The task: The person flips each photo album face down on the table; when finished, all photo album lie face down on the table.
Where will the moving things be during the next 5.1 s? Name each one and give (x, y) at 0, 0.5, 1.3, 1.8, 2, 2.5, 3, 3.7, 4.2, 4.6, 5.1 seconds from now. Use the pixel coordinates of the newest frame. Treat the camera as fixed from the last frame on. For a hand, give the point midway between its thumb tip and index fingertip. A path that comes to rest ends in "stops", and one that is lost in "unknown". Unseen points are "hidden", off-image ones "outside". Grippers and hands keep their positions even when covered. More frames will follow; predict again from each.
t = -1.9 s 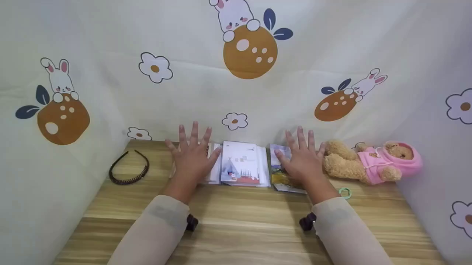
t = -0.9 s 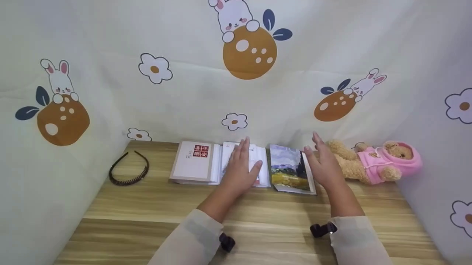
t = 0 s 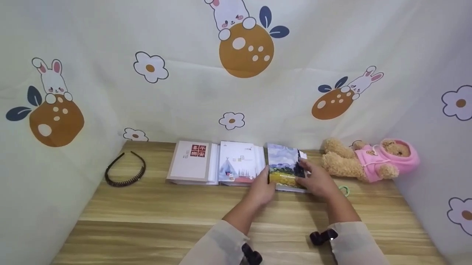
landscape painting photo album with green spine: (288, 168) (288, 165) (283, 158) (284, 161) (284, 160) (291, 158) (290, 163) (289, 164) (292, 166) stops
left hand: (268, 174) (272, 171) (278, 160) (274, 159) (275, 160) (280, 172) (282, 183) (277, 174) (240, 153) (217, 151) (216, 165)
right hand: (295, 169) (292, 169) (286, 154) (288, 156) (289, 155) (302, 154) (303, 165) (302, 170) (278, 157) (257, 155) (251, 168)

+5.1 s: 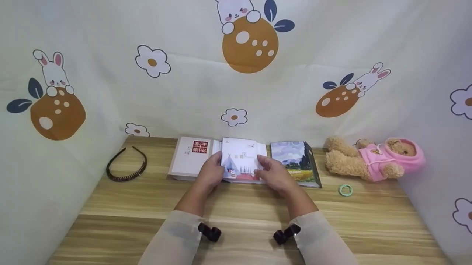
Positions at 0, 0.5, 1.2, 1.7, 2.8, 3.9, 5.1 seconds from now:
white and blue photo album with tent illustration: (243, 159) (246, 156) (250, 153) (251, 155) (248, 157) (245, 162) (245, 162)
left hand: (218, 161) (226, 152) (244, 151) (243, 154) (244, 167) (224, 153) (170, 164)
right hand: (253, 165) (252, 164) (251, 146) (254, 149) (257, 160) (247, 158) (196, 174)

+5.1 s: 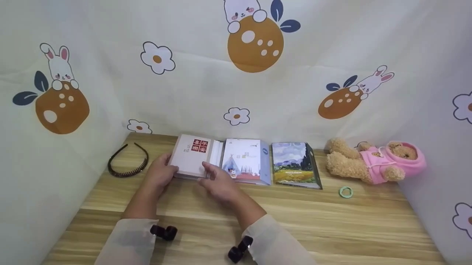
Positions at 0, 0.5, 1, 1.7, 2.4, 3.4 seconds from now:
beige photo album with red Chinese characters: (195, 156) (203, 147) (209, 149) (210, 149) (199, 153) (198, 155)
left hand: (171, 161) (190, 143) (200, 149) (196, 151) (189, 161) (192, 164)
right hand: (197, 172) (203, 159) (212, 149) (214, 152) (214, 162) (268, 139)

